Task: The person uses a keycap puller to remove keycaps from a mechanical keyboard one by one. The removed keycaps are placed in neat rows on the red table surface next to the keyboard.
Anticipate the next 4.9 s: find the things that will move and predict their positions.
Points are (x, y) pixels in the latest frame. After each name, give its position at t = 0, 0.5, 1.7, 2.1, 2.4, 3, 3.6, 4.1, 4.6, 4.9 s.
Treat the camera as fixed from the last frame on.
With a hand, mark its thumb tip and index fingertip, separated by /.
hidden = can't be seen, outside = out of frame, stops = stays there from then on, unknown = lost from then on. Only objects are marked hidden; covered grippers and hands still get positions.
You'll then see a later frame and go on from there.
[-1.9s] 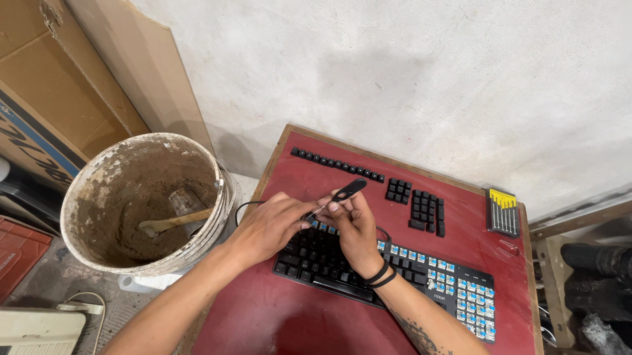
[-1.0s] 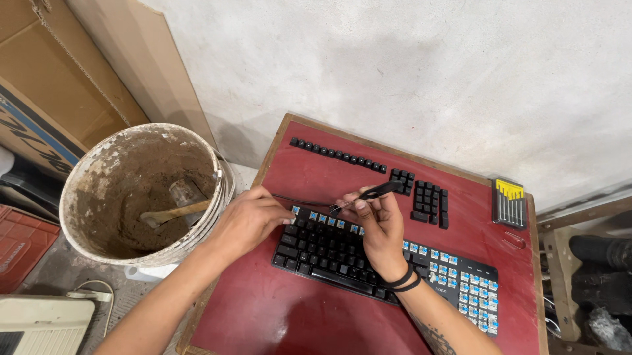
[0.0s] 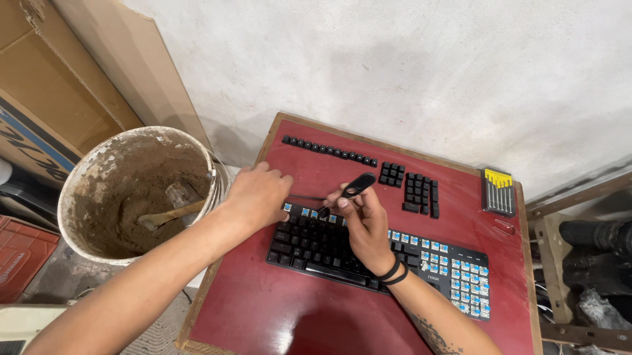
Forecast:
black keycap: (323, 212) (329, 209) (332, 206) (312, 192) (300, 184) (278, 169) (283, 154) (287, 148) stops
left hand: (283, 219)/(281, 188) (317, 221)/(319, 211) (330, 214)/(327, 209) (304, 194)/(301, 193) (277, 165)/(274, 164) (276, 176)/(269, 172) (279, 156)/(272, 157) (280, 151)/(278, 148) (283, 165)/(282, 160) (303, 221)/(300, 214)

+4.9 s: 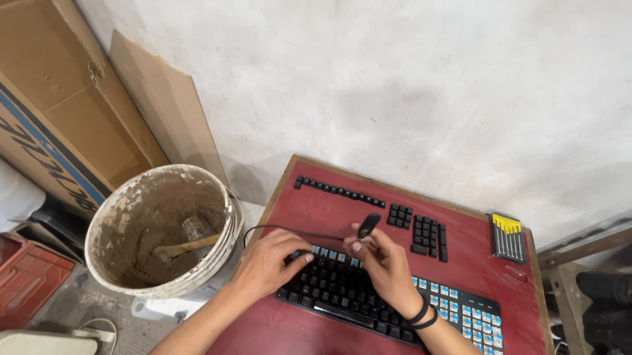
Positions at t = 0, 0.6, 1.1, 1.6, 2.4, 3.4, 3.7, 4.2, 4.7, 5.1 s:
black wire keycap puller: (365, 230) (316, 239) (307, 254) (329, 236) (352, 232) (380, 223) (378, 223) (376, 226) (372, 228) (371, 228)
black keycap: (305, 256) (305, 256) (307, 255) (308, 254) (319, 253) (343, 234) (341, 234) (340, 236) stops
left hand: (312, 257)/(310, 250) (286, 251)/(299, 244) (289, 251)/(295, 241) (298, 258)/(301, 245) (316, 255)/(326, 242) (291, 254)/(293, 246) (298, 255)/(296, 258) (301, 257)/(295, 259) (303, 259)/(297, 249) (305, 259)/(300, 253)
right hand: (358, 244)/(356, 225) (311, 247)/(305, 241) (302, 253)/(298, 250) (322, 242)/(317, 234) (338, 239)/(339, 233) (367, 226)/(371, 221) (366, 227)/(370, 221) (363, 228)/(367, 222) (359, 231)/(362, 224) (359, 232)/(361, 225)

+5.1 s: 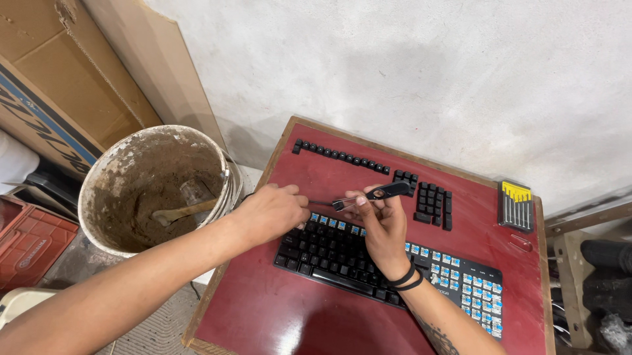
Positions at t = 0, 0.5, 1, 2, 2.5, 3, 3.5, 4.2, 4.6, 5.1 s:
black wire keycap puller: (375, 194) (370, 198) (363, 199) (366, 198) (365, 200) (366, 198) (370, 196) (375, 195) (381, 198) (394, 194)
black keycap: (338, 205) (336, 208) (336, 206) (305, 172) (306, 156) (303, 151) stops
left hand: (305, 225)/(301, 219) (306, 225)/(314, 201) (335, 215)/(332, 207) (300, 175)/(293, 175) (302, 159)/(302, 155) (300, 155)/(299, 154) (295, 158)/(296, 146) (280, 168)/(278, 156) (246, 153)/(265, 152) (232, 152)/(257, 150)
right hand: (362, 198)/(365, 191) (357, 202)/(359, 194) (350, 203)/(351, 193) (353, 203)/(354, 196) (351, 204)/(353, 199) (354, 202)/(354, 195) (356, 200)/(357, 193) (364, 202)/(360, 192) (370, 206)/(364, 194) (385, 202)/(377, 191)

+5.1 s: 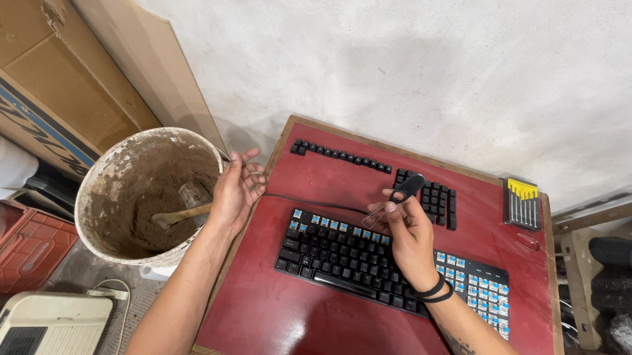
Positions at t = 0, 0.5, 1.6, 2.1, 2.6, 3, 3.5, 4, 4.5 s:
black wire keycap puller: (399, 195) (399, 195) (322, 212) (322, 219) (351, 201) (363, 196) (372, 193) (393, 187) (393, 189)
black keycap: (312, 230) (312, 230) (312, 230) (318, 225) (325, 221) (329, 221) (328, 217) (354, 208) (354, 209)
left hand: (233, 154)/(258, 151) (234, 155)/(258, 153) (285, 179)/(300, 177) (306, 211)/(315, 201) (320, 233)/(322, 206) (327, 229)/(332, 208) (325, 235)/(333, 213) (315, 227)/(321, 219) (313, 231)/(315, 226)
right hand: (391, 204)/(381, 192) (391, 203)/(383, 194) (314, 220)/(311, 214) (319, 223)/(312, 221) (339, 209)/(333, 202) (352, 205)/(346, 197) (361, 201)/(356, 195) (382, 194)/(377, 187) (380, 196)/(376, 189)

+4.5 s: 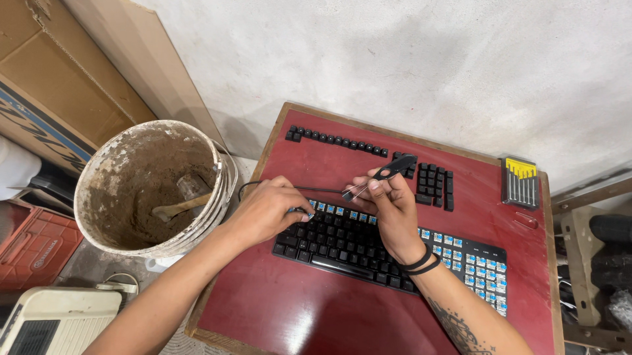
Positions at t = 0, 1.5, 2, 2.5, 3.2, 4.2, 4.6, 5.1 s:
black wire keycap puller: (385, 174) (379, 177) (375, 180) (366, 182) (375, 179) stops
black keycap: (348, 195) (344, 200) (343, 199) (345, 198) (348, 195) (311, 169) (303, 162) (305, 145)
left hand: (306, 219)/(309, 214) (308, 215)/(308, 214) (309, 217)/(306, 192) (336, 207)/(337, 196) (345, 201)/(342, 194) (310, 177)/(302, 175) (299, 164)/(294, 165) (302, 150)/(299, 147)
right hand: (372, 181)/(368, 174) (368, 185)/(363, 178) (365, 187)/(360, 180) (356, 192)/(351, 183) (365, 187)/(358, 179) (373, 181)/(368, 172) (370, 184)/(365, 176) (368, 185)/(364, 177)

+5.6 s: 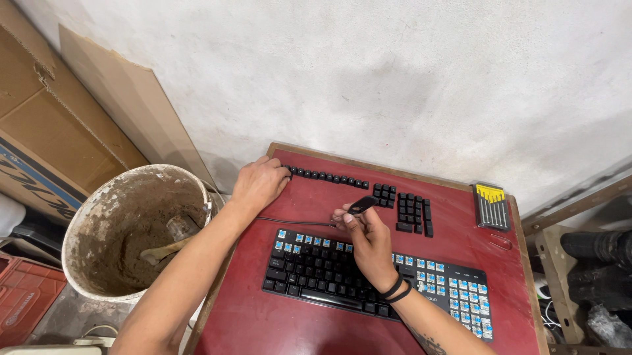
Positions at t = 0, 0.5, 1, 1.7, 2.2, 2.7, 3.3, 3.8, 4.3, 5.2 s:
black wire keycap puller: (355, 209) (359, 206) (340, 221) (310, 232) (304, 241) (306, 243) (332, 222) (353, 211) (367, 203) (364, 204)
black keycap: (306, 250) (306, 250) (306, 250) (306, 250) hidden hidden (309, 243) (321, 233) (334, 221) (331, 224)
left hand: (287, 180)/(284, 177) (284, 189)/(284, 181) (294, 240)/(303, 229) (277, 234)/(284, 221) (285, 239)/(293, 230) (286, 245)/(291, 242) (305, 255)/(304, 237) (318, 234)/(322, 222) (306, 235)/(309, 225) (304, 253)/(302, 252)
right hand: (347, 216)/(342, 208) (350, 215)/(346, 203) (331, 231)/(327, 214) (304, 242)/(301, 235) (302, 247)/(296, 242) (305, 246)/(300, 243) (325, 229)/(318, 218) (343, 219)/(342, 206) (358, 209)/(359, 198) (354, 211)/(354, 200)

